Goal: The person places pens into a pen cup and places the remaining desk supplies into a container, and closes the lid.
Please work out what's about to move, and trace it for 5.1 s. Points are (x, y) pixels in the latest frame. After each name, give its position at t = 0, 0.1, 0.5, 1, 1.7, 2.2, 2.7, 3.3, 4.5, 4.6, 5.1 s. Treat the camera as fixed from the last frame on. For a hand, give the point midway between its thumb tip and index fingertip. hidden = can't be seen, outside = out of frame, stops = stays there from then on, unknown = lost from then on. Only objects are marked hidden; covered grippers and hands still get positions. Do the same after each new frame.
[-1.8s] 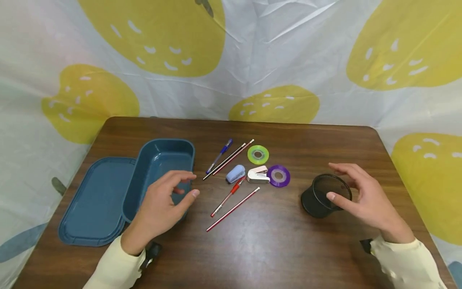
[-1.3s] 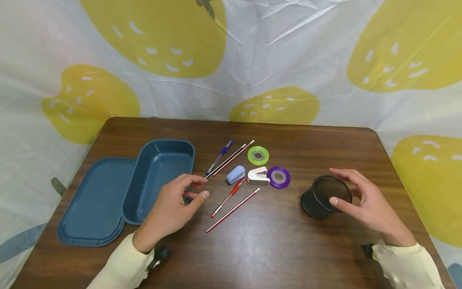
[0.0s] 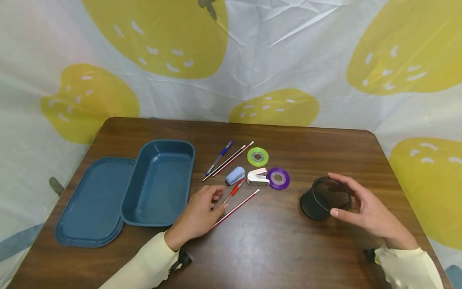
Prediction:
red pen: (228, 197) (228, 197) (228, 197) (229, 200) (230, 201) (231, 199) (237, 193) (248, 185) (289, 170) (294, 170) (309, 168)
left hand: (229, 194) (229, 193) (229, 195) (229, 201) (229, 203) (231, 201) (239, 195) (251, 187) (291, 171) (295, 171) (309, 169)

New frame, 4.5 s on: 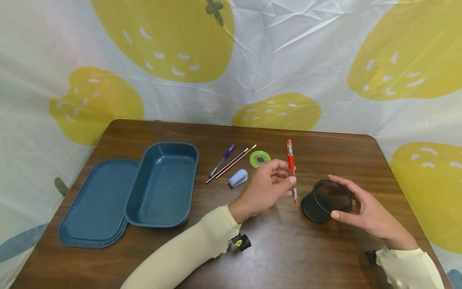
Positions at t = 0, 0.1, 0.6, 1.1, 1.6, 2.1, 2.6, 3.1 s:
red pen: (292, 172) (297, 173) (312, 170) (311, 173) (316, 184) (320, 196) stops
left hand: (294, 173) (298, 173) (312, 172) (311, 172) (313, 174) (312, 174) (306, 173) (288, 175)

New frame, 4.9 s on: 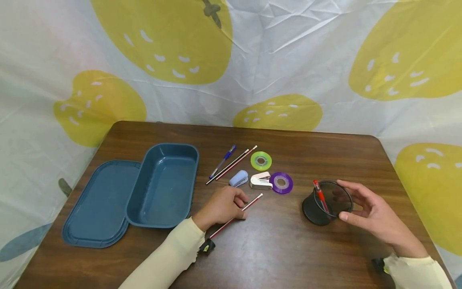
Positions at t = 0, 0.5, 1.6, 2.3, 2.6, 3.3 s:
red striped pencil with white eraser: (235, 217) (237, 217) (240, 215) (249, 210) (256, 206) (274, 190)
left hand: (249, 207) (248, 209) (249, 205) (258, 200) (264, 194) (278, 180)

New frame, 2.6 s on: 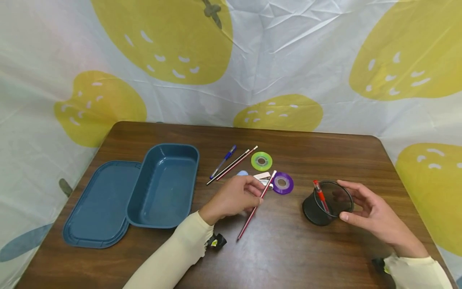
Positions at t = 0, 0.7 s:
red striped pencil with white eraser: (256, 206) (274, 190)
left hand: (264, 194) (278, 180)

